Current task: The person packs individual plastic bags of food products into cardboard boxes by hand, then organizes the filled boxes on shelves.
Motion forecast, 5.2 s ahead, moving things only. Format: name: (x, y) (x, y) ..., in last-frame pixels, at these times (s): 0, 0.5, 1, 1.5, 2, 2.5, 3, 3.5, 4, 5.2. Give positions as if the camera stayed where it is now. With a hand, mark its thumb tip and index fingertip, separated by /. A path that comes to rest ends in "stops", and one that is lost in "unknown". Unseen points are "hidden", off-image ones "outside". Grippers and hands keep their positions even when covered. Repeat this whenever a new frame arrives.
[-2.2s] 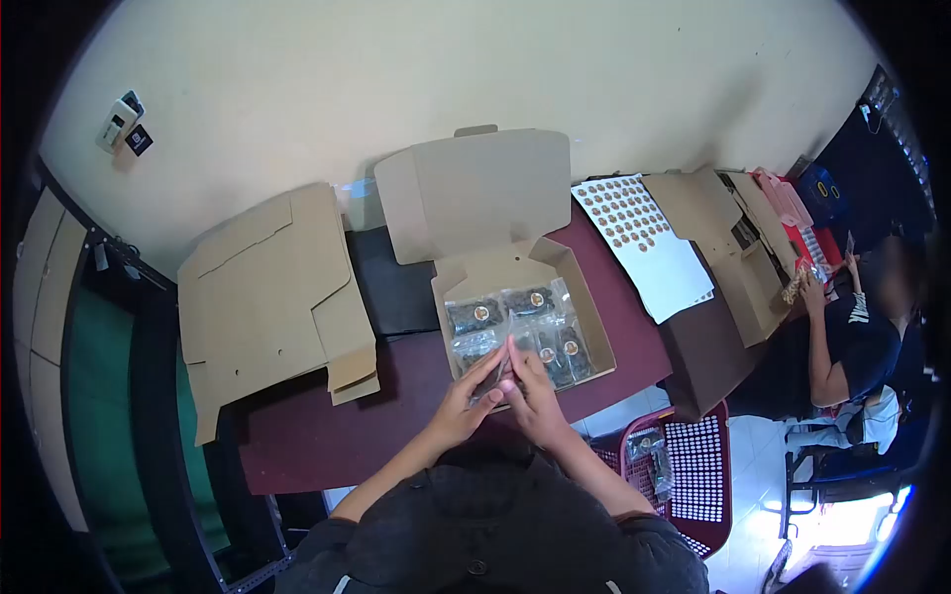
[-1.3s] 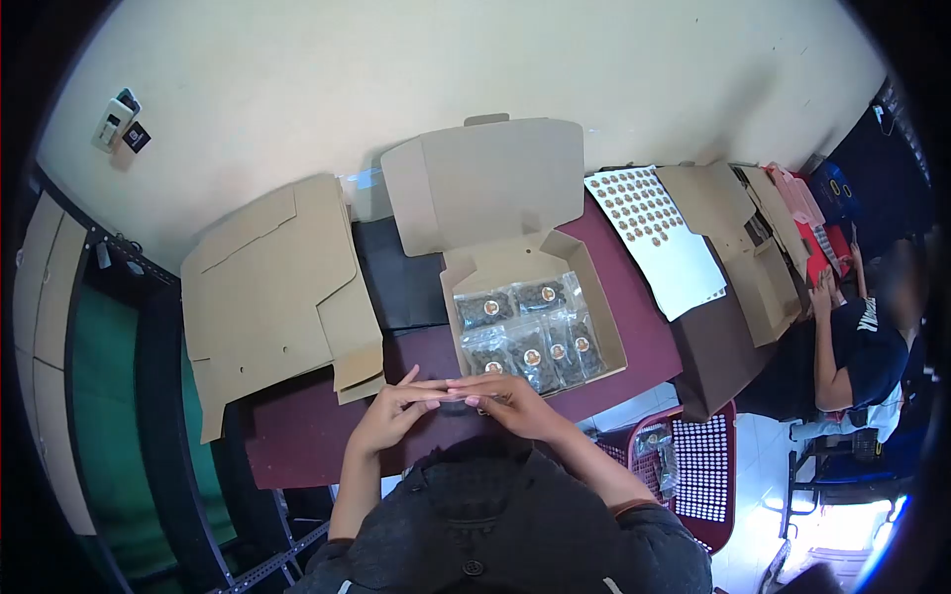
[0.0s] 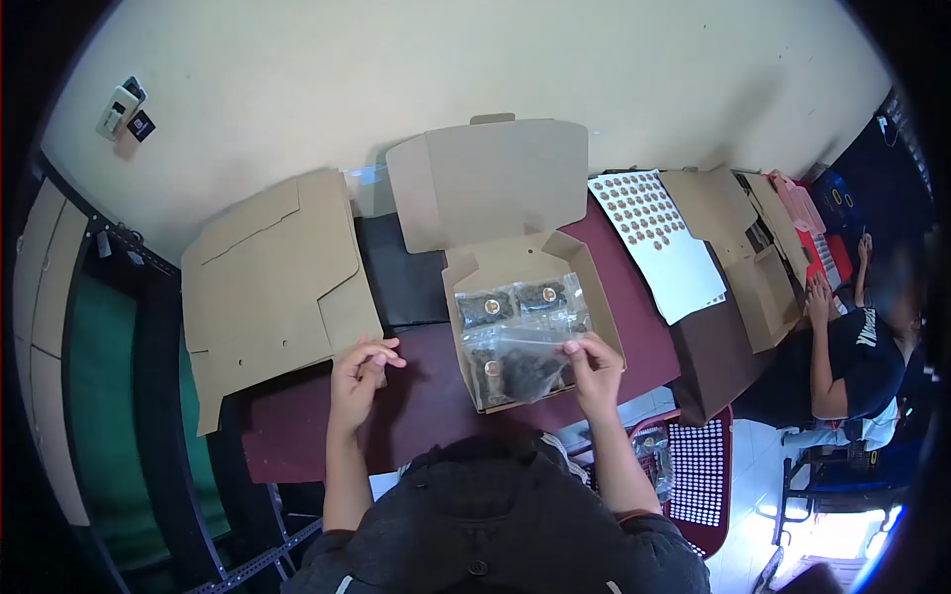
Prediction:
clear zip bag of dark food: (526, 367) (483, 365) (515, 343) (560, 338) (561, 342) (577, 343) stops
left hand: (384, 355)/(396, 359) (506, 395)/(501, 365) (502, 370)/(501, 347) (535, 389)/(536, 362) (532, 392)/(532, 357) (522, 392)/(517, 357) (523, 397)/(519, 360) (534, 402)/(529, 372) (548, 398)/(541, 367) (644, 478)/(648, 470)
right hand: (559, 350)/(556, 353) (487, 388)/(487, 372) (526, 357)/(537, 327) (565, 350)/(584, 336) (562, 347)/(587, 323) (530, 360)/(542, 334) (531, 361)/(544, 336) (560, 375)/(570, 354) (570, 399)/(583, 377) (655, 495)/(649, 491)

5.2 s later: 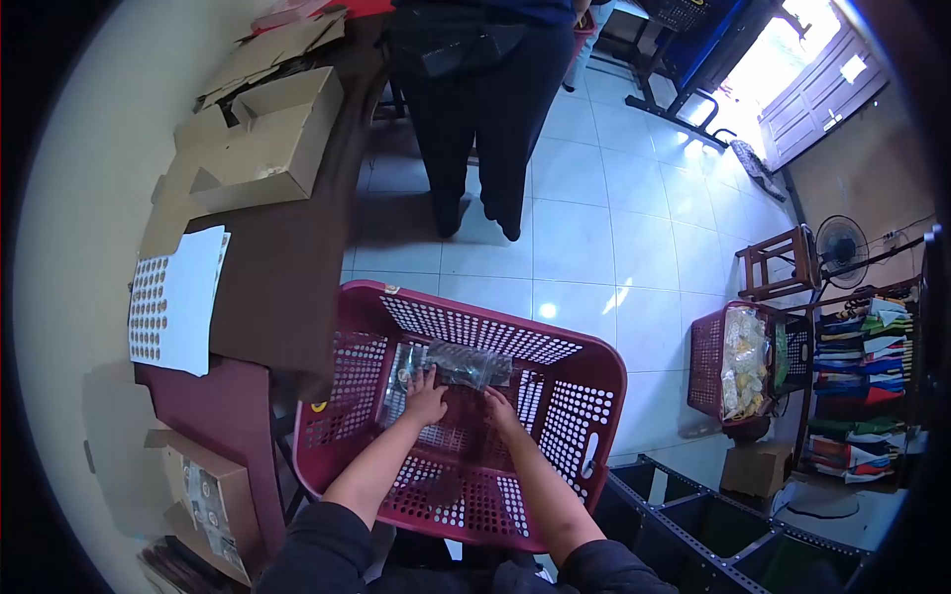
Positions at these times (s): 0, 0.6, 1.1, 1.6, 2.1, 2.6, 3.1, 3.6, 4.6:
clear zip bag of dark food: (455, 362) (442, 394) (297, 510) (210, 575) outside stops
left hand: (445, 406)/(445, 388) (448, 415)/(447, 402) (293, 519)/(281, 513) outside/(182, 572) outside outside outside outside/(185, 590) outside/(184, 593)
right hand: (486, 394)/(484, 390) (447, 408)/(442, 401) (309, 515)/(297, 488) (207, 585)/(192, 551) outside/(201, 590) outside/(190, 585) outside/(192, 590) stops

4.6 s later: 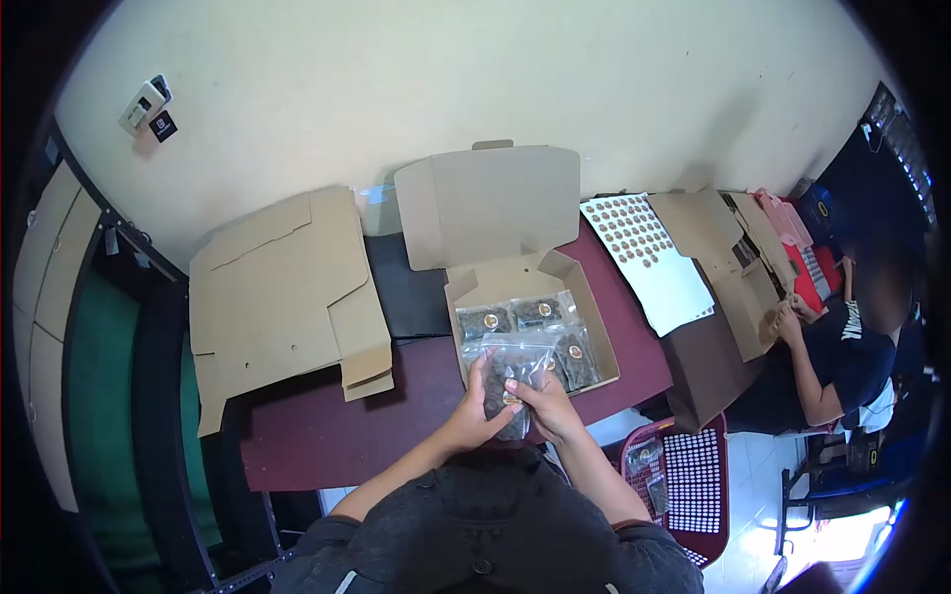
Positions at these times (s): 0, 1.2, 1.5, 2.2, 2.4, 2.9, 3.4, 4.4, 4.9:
clear zip bag of dark food: (511, 386) (484, 406) (500, 380) (509, 388) (506, 399) (503, 401) (509, 400) (499, 408) (505, 410)
left hand: (516, 408)/(490, 350) (466, 375)/(475, 375) (481, 379)/(479, 347) (511, 393)/(511, 384) (503, 391)/(501, 386) (484, 395)/(491, 391) (486, 396)/(474, 399) (487, 400)/(487, 399) (480, 409)/(495, 402)
right hand: (510, 382)/(508, 363) (516, 386)/(495, 381) (519, 372)/(512, 347) (516, 389)/(520, 375) (515, 390)/(517, 384) (524, 393)/(510, 388) (536, 391)/(530, 383) (513, 394)/(508, 390) (532, 403)/(518, 394)

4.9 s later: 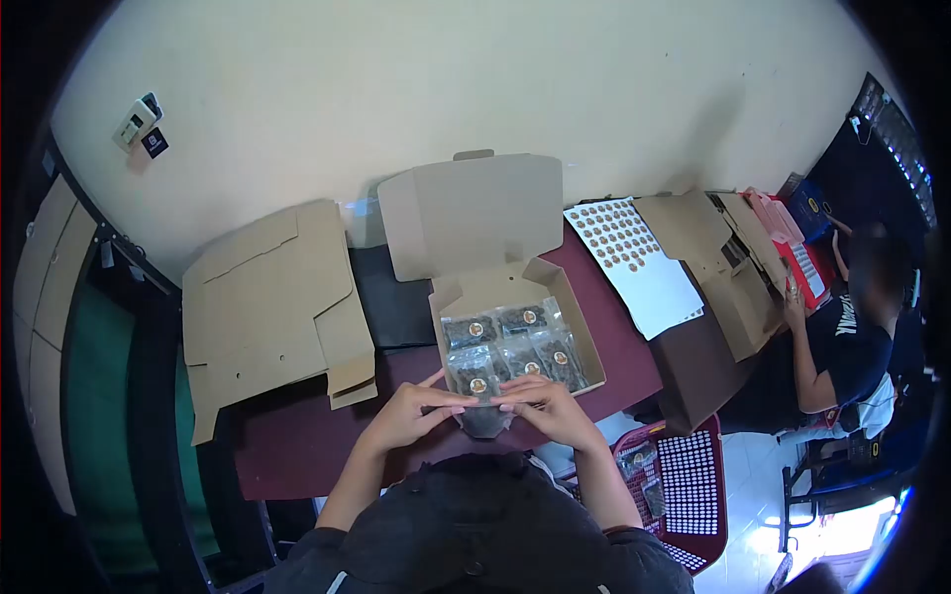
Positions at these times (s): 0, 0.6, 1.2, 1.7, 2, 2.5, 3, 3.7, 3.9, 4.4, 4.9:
clear zip bag of dark food: (483, 416) (480, 416) (521, 362) (494, 354) (479, 326) stops
left hand: (458, 414)/(472, 407) (446, 402)/(446, 399) (495, 421)/(493, 372) (454, 361)/(445, 340) (469, 337)/(433, 307) (480, 372)/(462, 336) (498, 382)/(488, 350) (632, 486)/(644, 466) (658, 508)/(666, 500) (651, 495)/(649, 488) (637, 493)/(627, 488)
right hand: (510, 408)/(496, 400) (510, 401)/(507, 395) (572, 346)/(572, 328) (533, 346)/(531, 339) (511, 325)/(515, 311) (487, 337)/(475, 322) (529, 349)/(531, 328) (657, 515)/(676, 512) (664, 538)/(678, 537) (659, 523)/(659, 524) (657, 508)/(652, 511)

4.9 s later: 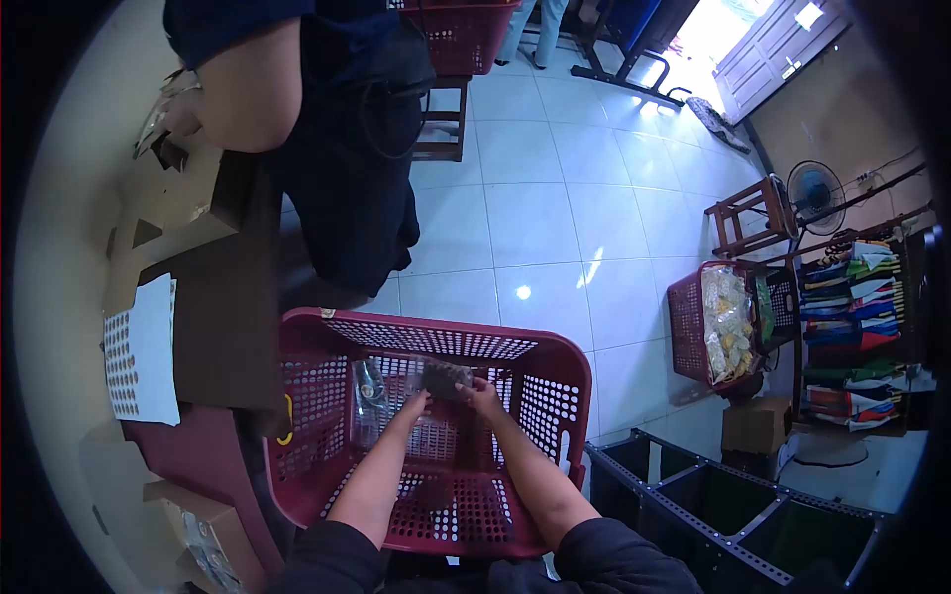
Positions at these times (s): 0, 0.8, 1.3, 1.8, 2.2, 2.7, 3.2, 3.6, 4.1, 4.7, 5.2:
clear zip bag of dark food: (444, 382) (283, 505) outside outside outside outside outside outside outside outside outside
left hand: (429, 391)/(424, 387) (290, 520)/(295, 497) outside outside outside outside outside outside outside outside outside
right hand: (457, 383)/(465, 380) (333, 536)/(320, 517) outside/(179, 590) outside outside outside unknown

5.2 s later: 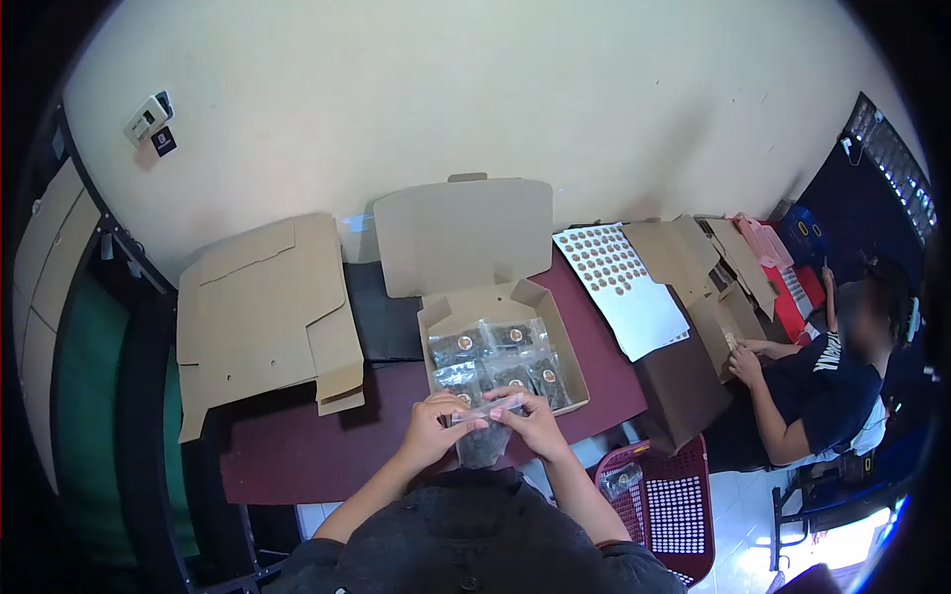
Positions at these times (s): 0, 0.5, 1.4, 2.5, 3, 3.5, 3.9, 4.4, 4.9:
cardboard box with hinged lid: (493, 336) (493, 336) (493, 336) (489, 342) (489, 334) (489, 343) (489, 349) (490, 353) (502, 377)
clear zip bag of dark food: (480, 435) (523, 392) (543, 327) (513, 356) stops
left hand: (481, 425)/(475, 418) (491, 449)/(488, 381) (448, 372)/(455, 371) (427, 316)/(434, 318) (427, 314)/(433, 315) (431, 321)/(434, 320) (432, 328)/(413, 315) (412, 313)/(406, 307) (433, 371)/(426, 353)
right hand: (495, 415)/(491, 409) (557, 372)/(544, 368) (567, 320)/(570, 322) (527, 292)/(524, 294) (523, 288)/(518, 285) (522, 304)/(532, 300) (531, 297)/(532, 301) (547, 302)/(546, 297) (567, 336)/(568, 332)

